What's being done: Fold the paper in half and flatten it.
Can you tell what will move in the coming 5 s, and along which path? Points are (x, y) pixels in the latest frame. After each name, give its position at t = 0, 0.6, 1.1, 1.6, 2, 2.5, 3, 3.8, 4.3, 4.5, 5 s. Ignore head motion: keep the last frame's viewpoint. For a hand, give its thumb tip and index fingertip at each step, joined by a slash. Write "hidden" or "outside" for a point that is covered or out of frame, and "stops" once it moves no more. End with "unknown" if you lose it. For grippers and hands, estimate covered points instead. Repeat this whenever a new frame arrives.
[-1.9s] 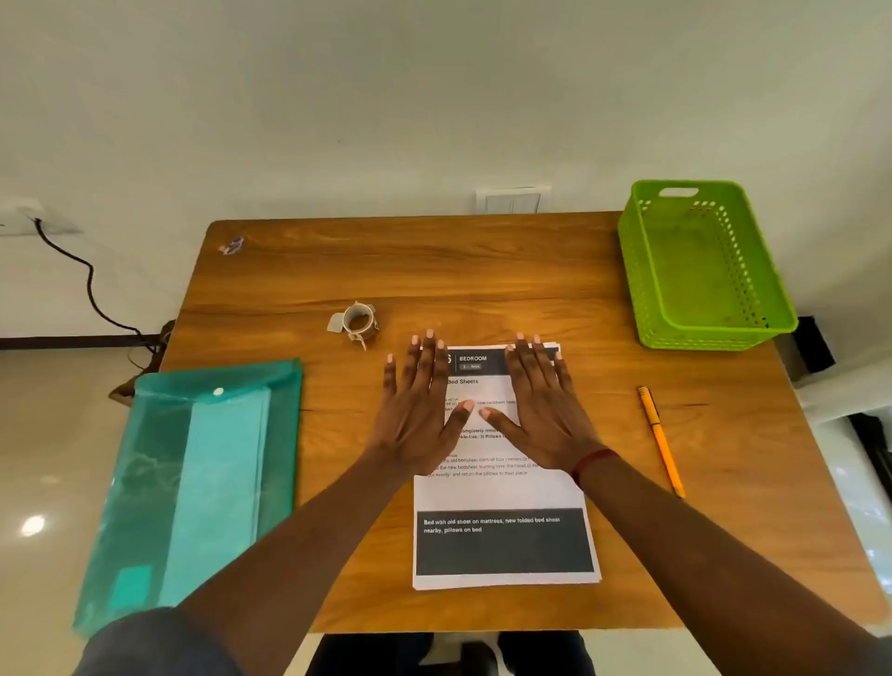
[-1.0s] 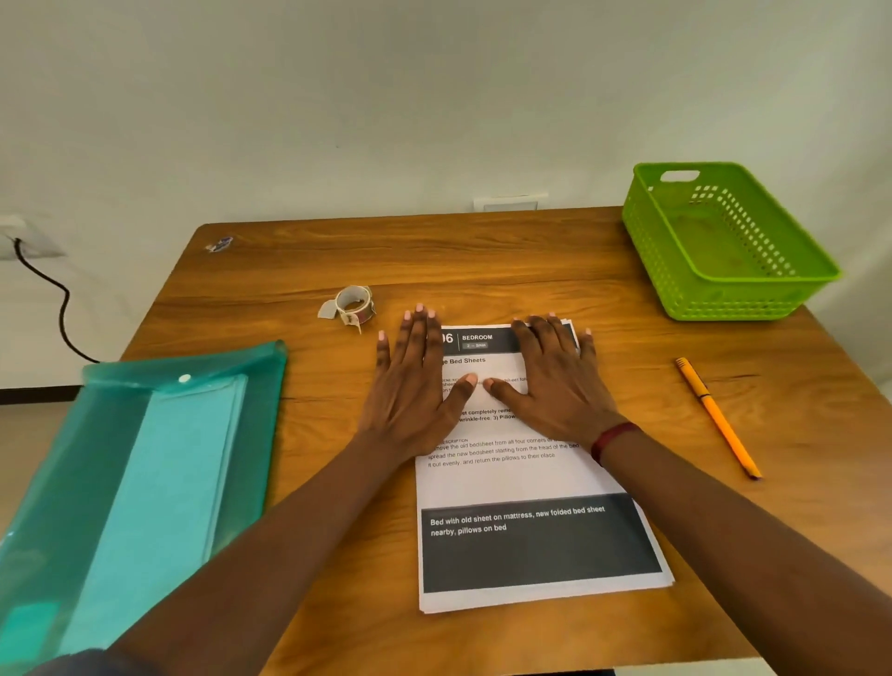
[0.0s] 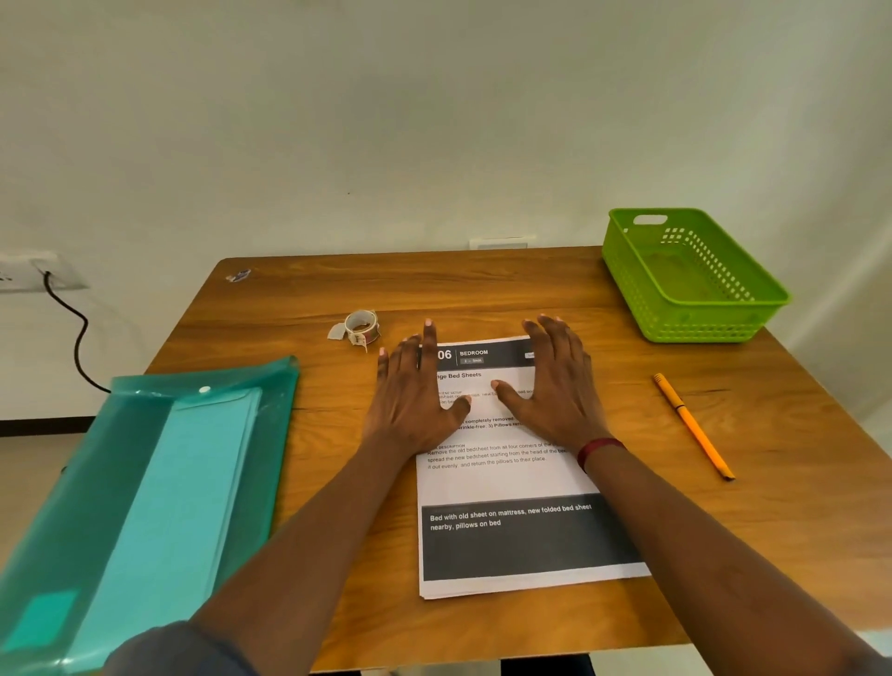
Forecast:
printed paper sheet headed Bedroom: (513, 457) (512, 463) (511, 467) (498, 475) (495, 469) (509, 467) (513, 464) (498, 442) (492, 442) stops
left hand: (469, 392)/(425, 320) (448, 376)/(434, 341) (449, 395)/(454, 388) (475, 420)/(469, 377) (466, 414)/(452, 374) (464, 409)/(443, 366) (465, 409)/(454, 359) (445, 431)/(447, 412) (472, 435)/(461, 402) (475, 437)/(469, 406) (473, 434)/(449, 386)
right hand: (499, 380)/(529, 324) (546, 374)/(533, 353) (526, 401)/(521, 370) (481, 424)/(485, 382) (498, 413)/(516, 373) (511, 412)/(530, 372) (515, 408)/(529, 361) (538, 425)/(534, 413) (507, 451)/(515, 394) (491, 451)/(498, 396) (492, 450)/(506, 391)

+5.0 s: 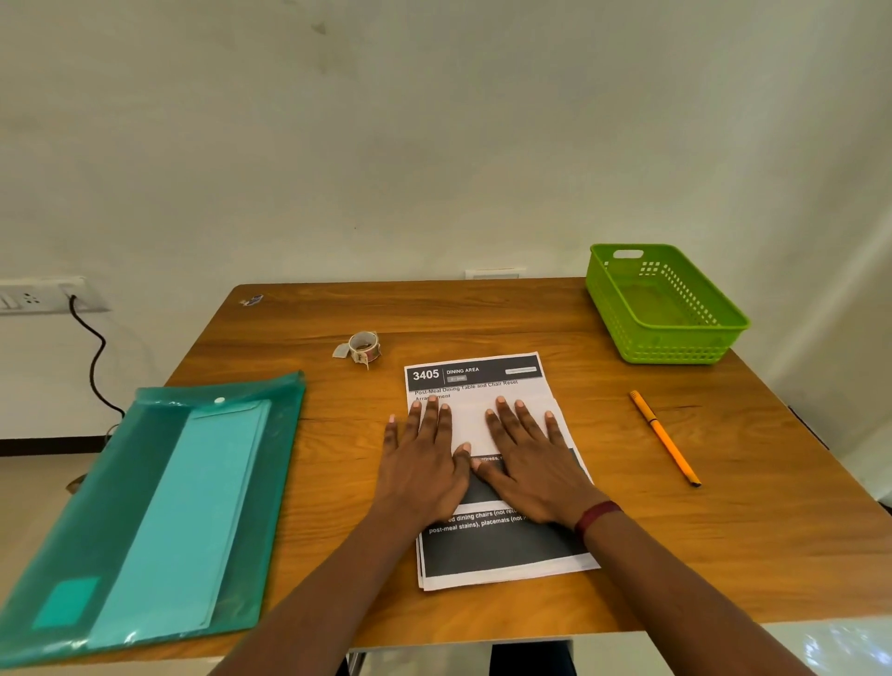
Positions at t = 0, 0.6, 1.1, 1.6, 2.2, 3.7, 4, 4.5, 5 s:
left hand: (463, 442)/(443, 400) (459, 443)/(432, 403) (462, 450)/(438, 394) (466, 453)/(442, 397) (441, 433)/(439, 420) (461, 463)/(443, 415) (460, 462)/(438, 414) (460, 460)/(438, 413) (440, 451)/(413, 400)
right hand: (480, 456)/(495, 405) (507, 449)/(523, 401) (504, 446)/(515, 397) (502, 448)/(519, 395) (522, 431)/(526, 424) (495, 461)/(511, 413) (507, 458)/(525, 412) (510, 462)/(525, 416) (515, 451)/(526, 408)

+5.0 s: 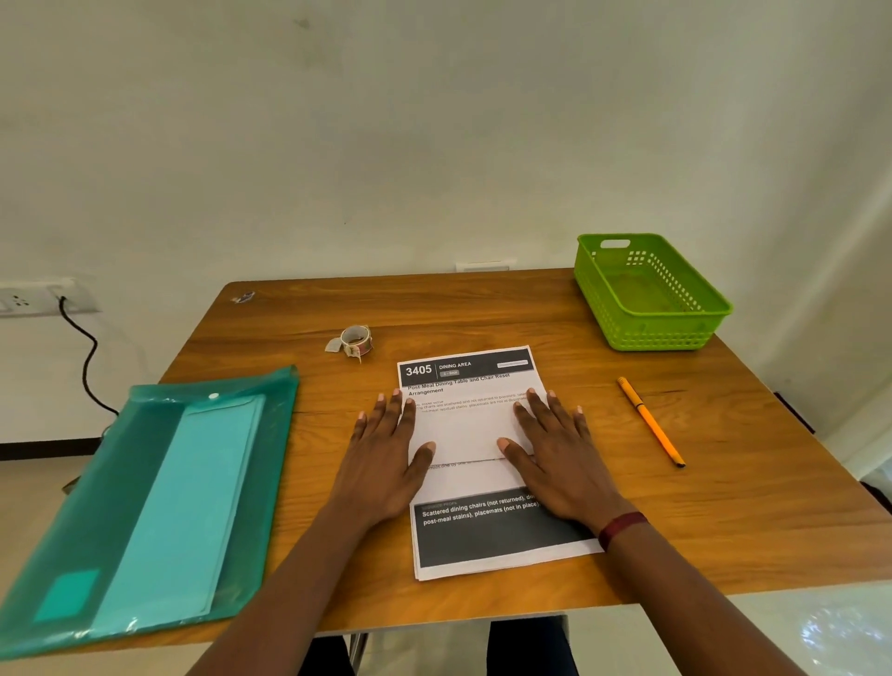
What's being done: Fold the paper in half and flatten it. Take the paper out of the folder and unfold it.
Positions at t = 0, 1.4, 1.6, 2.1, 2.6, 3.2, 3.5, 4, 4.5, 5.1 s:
printed paper sheet headed Bedroom: (467, 435) (342, 403) stops
teal plastic folder: (162, 505) (171, 518) (175, 515) stops
long white envelope: (187, 507) (187, 507) (187, 507) (187, 507) (187, 507) (187, 507) (187, 507) (183, 515) (179, 491) (175, 448)
left hand: (433, 439)/(406, 391) (146, 443)/(120, 433) (146, 438)/(113, 423) (152, 436)/(110, 419) (149, 436)/(107, 418) (143, 432)/(104, 417) (144, 434)/(102, 418) (142, 429)/(105, 412) (143, 428)/(107, 412) (150, 431)/(119, 409)
right hand: (506, 438)/(517, 396) (228, 419)/(228, 414) (241, 399)/(234, 409) (232, 386)/(234, 398) (251, 375)/(235, 353) (231, 383)/(233, 390) (219, 380)/(233, 393) (234, 394)/(238, 396) (225, 380)/(239, 379) (224, 351)/(215, 338)

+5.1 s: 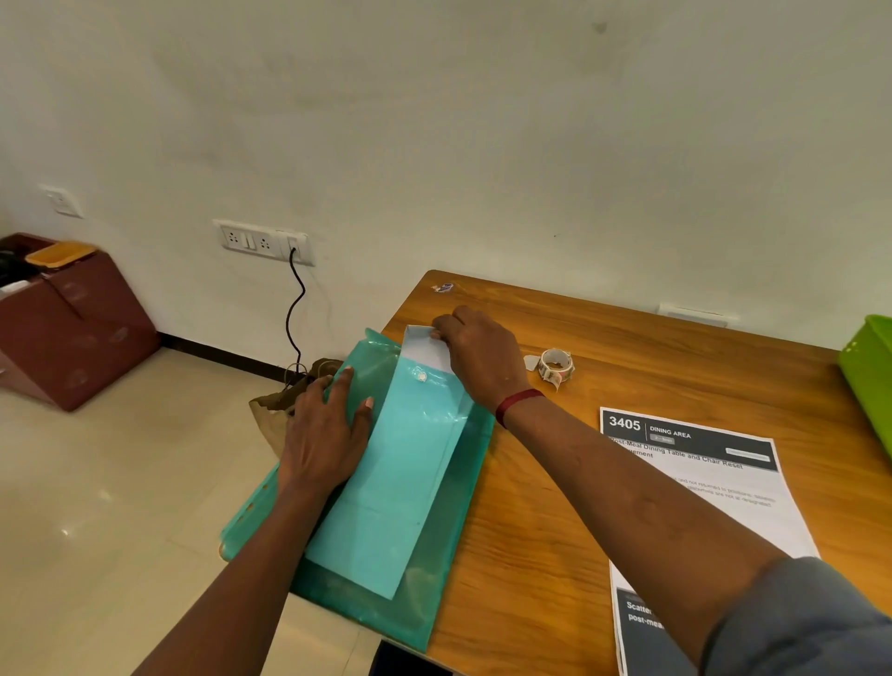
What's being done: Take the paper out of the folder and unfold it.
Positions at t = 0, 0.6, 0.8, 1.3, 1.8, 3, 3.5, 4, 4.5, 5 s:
printed paper sheet headed Bedroom: (746, 518) (746, 518) (746, 518) (746, 518) (746, 518) (746, 518) (746, 518) (746, 518) (841, 606) (821, 551)
long white envelope: (407, 435) (416, 417) (427, 397) (461, 367) (503, 353) (683, 514) (726, 533) (711, 513) (630, 459) (588, 461)
left hand: (367, 399)/(344, 369) (367, 401)/(344, 371) (368, 402)/(346, 372) (373, 414)/(349, 373) (448, 406)/(399, 321) (656, 543)/(668, 442) (733, 583)/(736, 454) (678, 549)/(703, 439) (587, 482)/(608, 404) (583, 480)/(577, 407)
right hand: (442, 343)/(438, 328) (451, 320)/(446, 311) (460, 306)/(455, 299) (493, 305)/(491, 290) (571, 323)/(576, 314) (798, 523)/(778, 502) (805, 555)/(790, 523) (794, 539)/(786, 521) (758, 512)/(758, 500) (755, 523)/(767, 495)

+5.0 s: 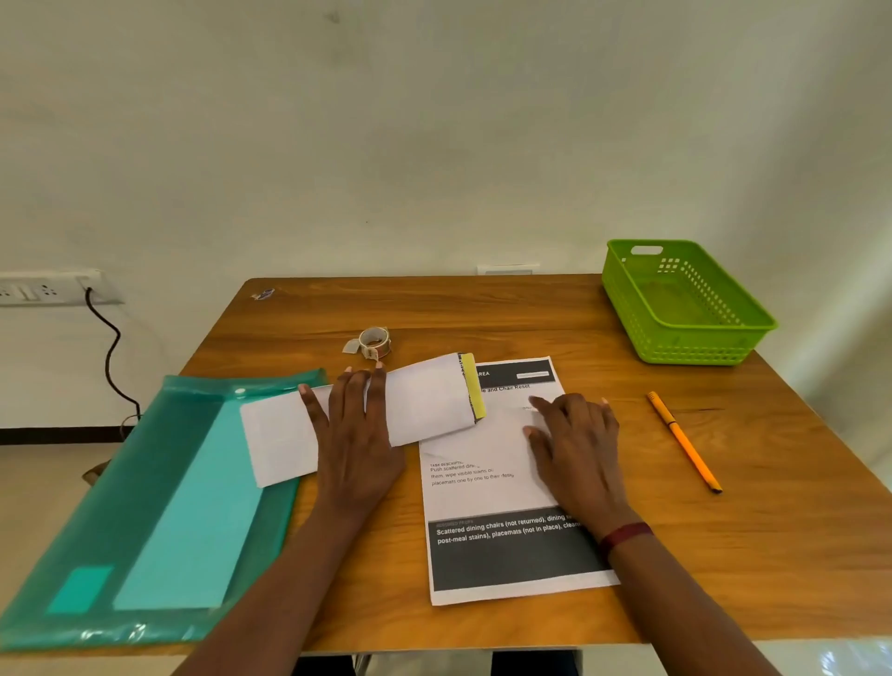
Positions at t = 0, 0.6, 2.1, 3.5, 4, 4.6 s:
printed paper sheet headed Bedroom: (495, 429) (570, 397) (508, 505) stops
long white envelope: (362, 418) (369, 421) (428, 399) (387, 381) (409, 391) (375, 379)
left hand: (401, 437)/(378, 374) (429, 446)/(386, 373) (463, 445)/(438, 341) (436, 420)/(409, 329) (445, 439)/(423, 339) (414, 415)/(400, 342)
right hand: (534, 427)/(541, 401) (635, 400)/(627, 393) (507, 401)/(493, 406) (495, 379)/(493, 392) (503, 394)/(495, 399) (545, 376)/(544, 394)

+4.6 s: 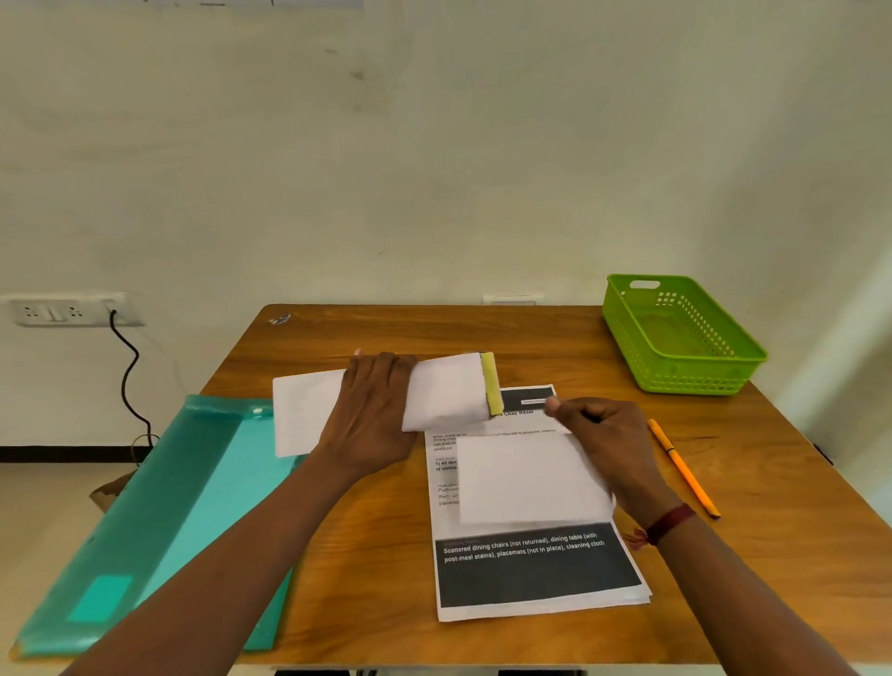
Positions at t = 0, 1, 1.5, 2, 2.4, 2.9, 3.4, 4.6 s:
printed paper sheet headed Bedroom: (532, 479) (564, 434) (547, 428) (549, 410) hidden hidden hidden hidden
long white envelope: (387, 401) (399, 420) (418, 424) (413, 425) (441, 420) (485, 389) (485, 401) (515, 375)
left hand: (423, 437)/(411, 367) (432, 453)/(426, 379) (455, 462)/(446, 384) (459, 466)/(441, 380) (483, 464)/(464, 373) (526, 391)/(482, 344) (505, 308)/(510, 295) (466, 293)/(466, 286)
right hand: (548, 400)/(547, 417) (583, 376)/(599, 409) (563, 358)/(569, 370) (583, 418)/(595, 413) (578, 416)/(552, 404) (556, 367)/(578, 320) (562, 315)/(560, 292) (537, 398)/(531, 379)

